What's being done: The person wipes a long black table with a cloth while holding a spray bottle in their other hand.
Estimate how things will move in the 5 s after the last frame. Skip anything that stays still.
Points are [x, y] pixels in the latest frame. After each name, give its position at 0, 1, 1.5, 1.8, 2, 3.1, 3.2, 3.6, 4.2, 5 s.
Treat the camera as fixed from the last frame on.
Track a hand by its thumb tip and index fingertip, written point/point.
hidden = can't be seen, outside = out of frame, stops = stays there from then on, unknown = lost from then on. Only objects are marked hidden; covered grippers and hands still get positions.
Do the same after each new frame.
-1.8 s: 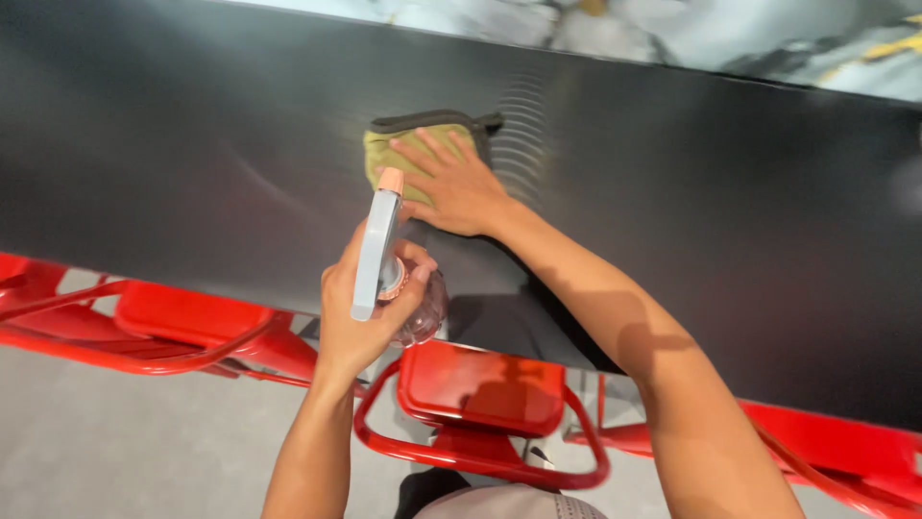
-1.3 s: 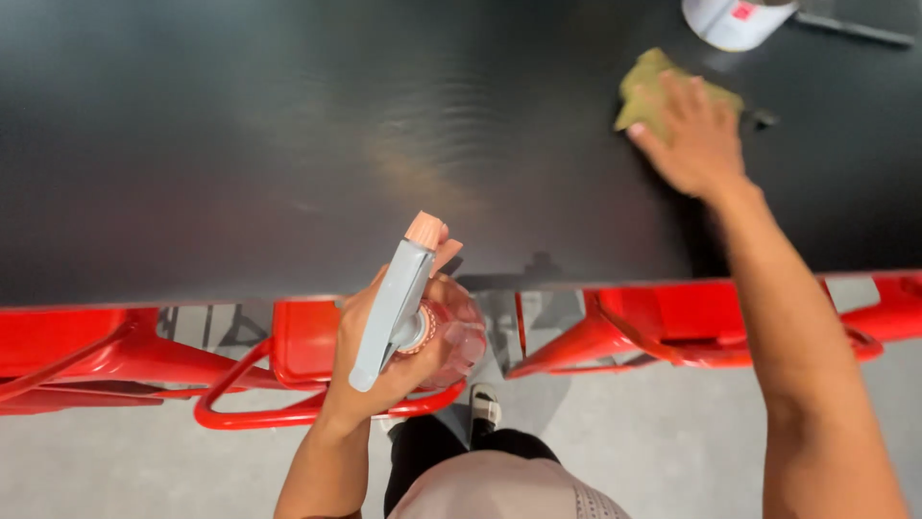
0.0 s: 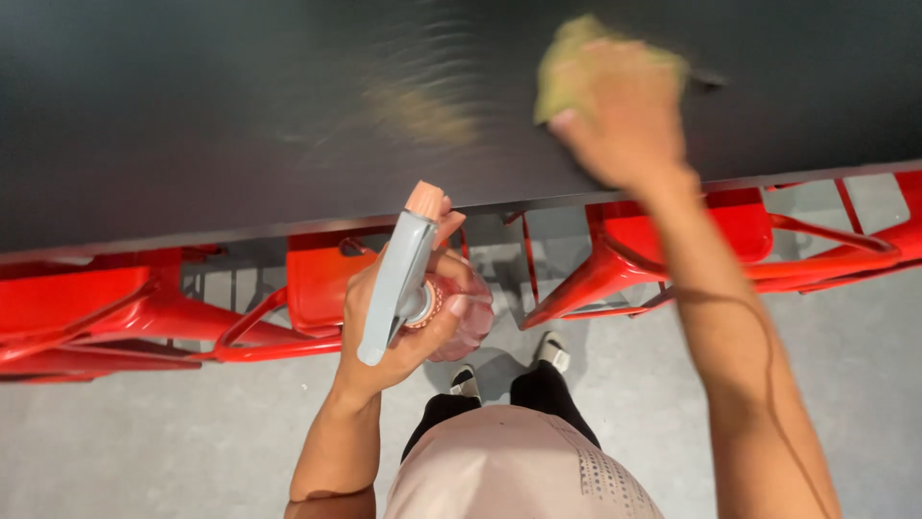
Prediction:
olive green cloth: [598, 75] [602, 120] [488, 162] [581, 100] [675, 11] [493, 184] [516, 180] [635, 106] outside [892, 50]
pink spray bottle with grey head: [425, 296] [348, 322] [350, 307] [352, 313] [353, 309] [374, 320] [362, 326] [372, 311] [403, 315] [392, 353]
left hand: [464, 298]/[455, 237] [384, 321]/[364, 242] [387, 308]/[384, 253] [386, 314]/[370, 228] [386, 305]/[361, 227] [413, 323]/[394, 240] [400, 325]/[382, 239] [408, 316]/[398, 227] [429, 313]/[425, 231] [427, 357]/[417, 267]
right hand: [561, 120]/[587, 54] [585, 177]/[588, 120] [470, 217]/[455, 162] [561, 150]/[548, 102] [627, 57]/[638, 8] [487, 255]/[454, 200] [509, 248]/[477, 193] [593, 151]/[587, 99] outside [867, 76]/[921, 47]

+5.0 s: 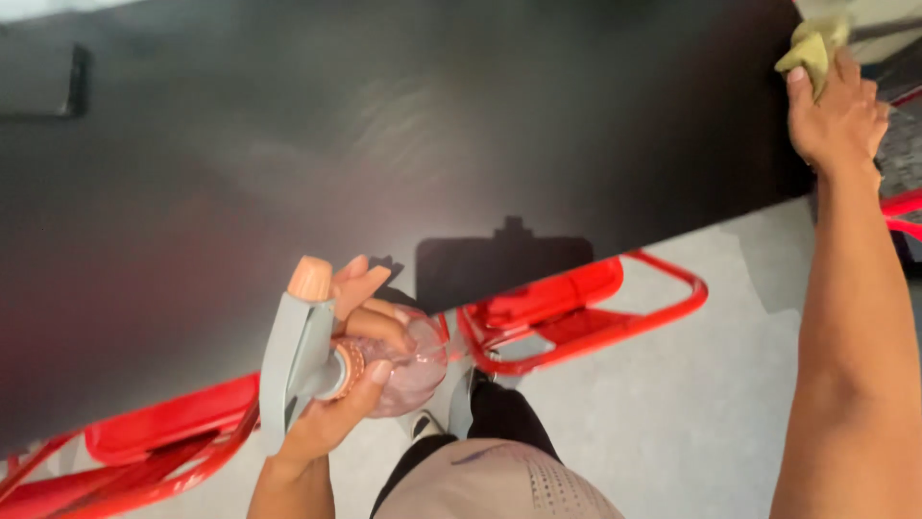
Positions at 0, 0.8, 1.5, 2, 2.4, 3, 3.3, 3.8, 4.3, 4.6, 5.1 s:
olive green cloth: [814, 50] [344, 183] [669, 186] [420, 220] [240, 231] [523, 93] [535, 67] [537, 110] [351, 196] [297, 208] [568, 134]
pink spray bottle with grey head: [353, 363] [309, 392] [334, 397] [270, 425] [223, 433] [249, 422] [271, 408] [225, 414] [229, 415] [227, 421] [200, 430]
left hand: [390, 364]/[375, 275] [347, 385]/[316, 308] [362, 409]/[348, 345] [306, 426]/[285, 354] [262, 435]/[229, 357] [286, 419]/[269, 361] [308, 408]/[292, 384] [269, 410]/[234, 332] [271, 410]/[237, 327] [273, 417]/[239, 337] [231, 415]/[214, 372]
right hand: [794, 75]/[839, 47] [340, 242]/[297, 207] [667, 211]/[663, 166] [404, 277]/[379, 213] [221, 285]/[190, 227] [492, 104]/[489, 60] [492, 91]/[502, 33] [497, 140]/[506, 79] [335, 246]/[313, 186] [283, 260]/[254, 204] [528, 148]/[541, 97]

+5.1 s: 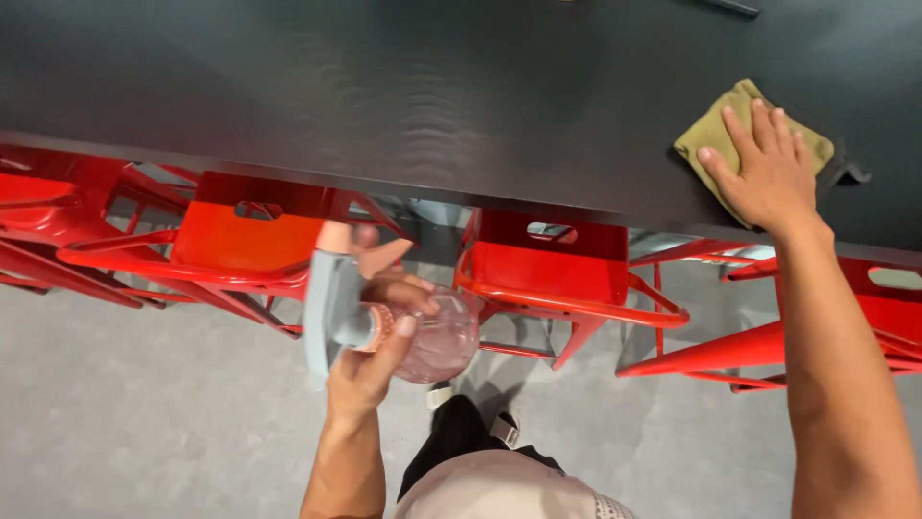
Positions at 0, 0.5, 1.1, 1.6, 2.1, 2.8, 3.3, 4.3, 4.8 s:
olive green cloth: [749, 151] [578, 158] [666, 105] outside [547, 145] [527, 172] [614, 157] [439, 150] [530, 173]
pink spray bottle with grey head: [389, 326] [454, 347] [470, 317] [463, 299] [479, 321] [489, 343] [504, 339] [356, 373] [394, 367]
left hand: [416, 321]/[411, 279] [483, 340]/[394, 238] [498, 326]/[496, 250] [493, 306]/[504, 258] [513, 329]/[516, 248] [522, 351]/[524, 305] [531, 354]/[540, 282] [386, 384]/[381, 302] [422, 367]/[423, 299]
right hand: [702, 156]/[727, 109] [544, 193]/[534, 140] [632, 124]/[631, 71] [583, 32]/outside [523, 213]/[501, 148] [501, 226]/[477, 173] [583, 212]/[571, 147] [411, 200]/[394, 136] [505, 207]/[497, 152]

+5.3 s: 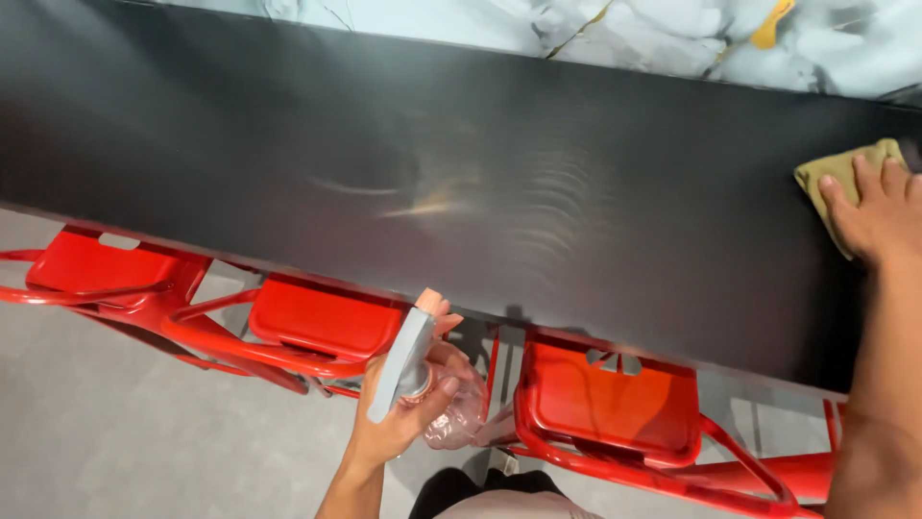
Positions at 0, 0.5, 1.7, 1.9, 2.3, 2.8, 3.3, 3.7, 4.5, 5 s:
olive green cloth: [853, 187] [678, 111] [807, 225] [763, 236] [528, 208] [605, 199] [527, 195] [589, 184] outside [690, 136]
pink spray bottle with grey head: [428, 382] [425, 385] [482, 367] [477, 372] [426, 401] [454, 385] [471, 401] [464, 340] [495, 256] [455, 247]
left hand: [455, 383]/[448, 311] [451, 392]/[446, 322] [510, 379]/[516, 316] [506, 385]/[513, 325] [455, 408]/[457, 350] [480, 398]/[488, 334] [495, 408]/[501, 355] [491, 344]/[486, 269] [517, 258]/[510, 258] [479, 245]/[437, 154]
right hand: [823, 180]/[860, 151] [624, 127]/[655, 84] [756, 253]/[776, 199] [716, 271]/[725, 213] [522, 259]/[489, 202] [571, 243]/[572, 186] [493, 236]/[491, 182] [556, 220]/[554, 174] [864, 158]/[908, 116] [639, 170]/[652, 113]

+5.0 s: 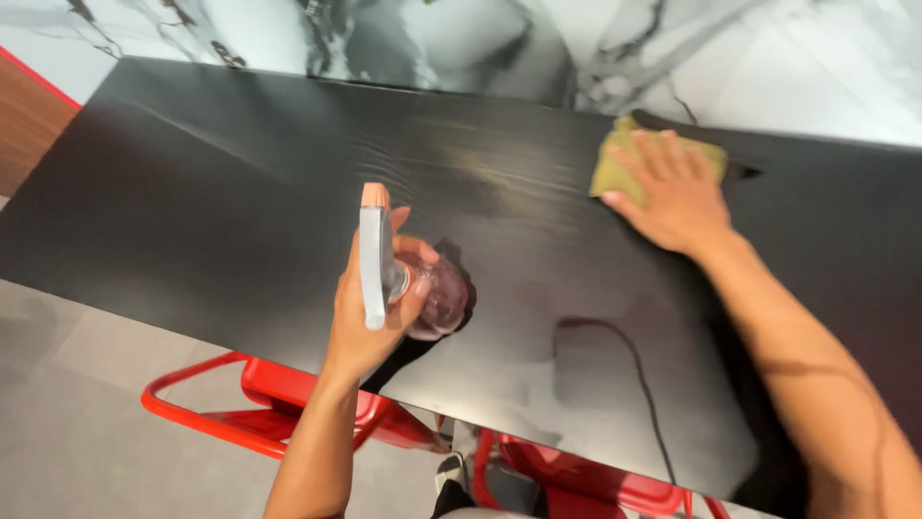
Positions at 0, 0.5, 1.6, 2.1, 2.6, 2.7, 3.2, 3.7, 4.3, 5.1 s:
olive green cloth: [655, 164] [474, 212] [626, 299] [652, 321] [649, 318] [705, 296] [519, 281] [523, 242] [535, 204] [553, 255]
pink spray bottle with grey head: [408, 281] [410, 266] [449, 384] [402, 368] [414, 380] [414, 381] [417, 364] [424, 356] [400, 355] [385, 346]
left hand: [430, 278]/[388, 198] [442, 282]/[394, 202] [480, 383]/[465, 359] [438, 360]/[420, 346] [445, 376]/[425, 334] [446, 374]/[424, 329] [452, 362]/[426, 324] [452, 357]/[438, 321] [425, 359]/[411, 337] [413, 346]/[400, 324]
right hand: [608, 199]/[618, 144] [456, 259]/[436, 214] [571, 332]/[578, 274] [594, 350]/[604, 290] [596, 355]/[599, 293] [637, 324]/[650, 264] [489, 331]/[478, 270] [479, 279]/[481, 227] [497, 233]/[501, 189] [524, 299]/[510, 248]

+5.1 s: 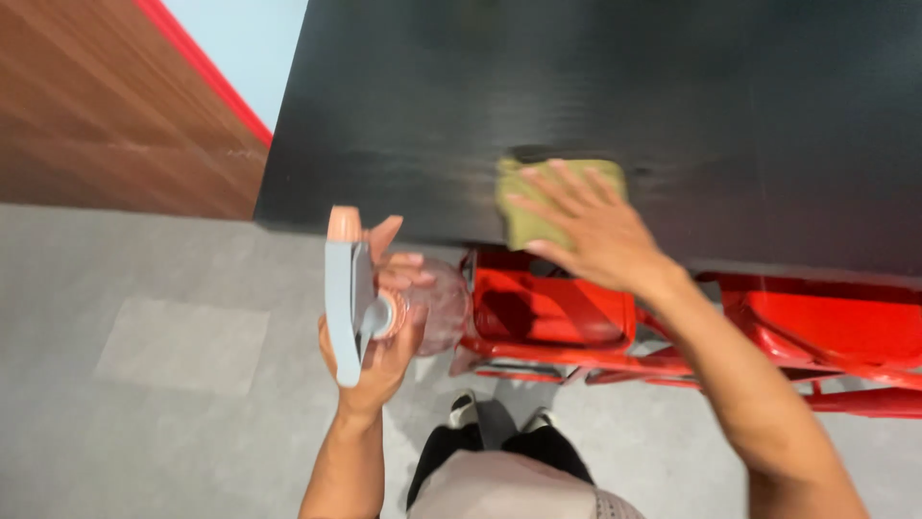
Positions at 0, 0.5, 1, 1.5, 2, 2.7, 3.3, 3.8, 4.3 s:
olive green cloth: [559, 199] [789, 110] [644, 77] [486, 63] [420, 176] [616, 174] [495, 170] [676, 229] [704, 265]
pink spray bottle with grey head: [392, 306] [377, 341] [383, 325] [349, 302] [358, 312] [367, 318] [374, 322] [468, 319] [460, 325]
left hand: [421, 303]/[406, 281] [399, 333]/[333, 263] [408, 321]/[365, 267] [374, 306]/[341, 269] [390, 313]/[363, 275] [401, 320]/[379, 291] [405, 327]/[380, 289] [501, 327]/[487, 298] [493, 333]/[480, 304]
right hand: [530, 247]/[513, 194] [740, 117]/[765, 82] [603, 110]/[605, 62] [461, 99]/[476, 83] [404, 221]/[413, 193] [579, 211]/[567, 163] [459, 216]/[447, 160] [634, 280]/[634, 213] [676, 322]/[655, 250]

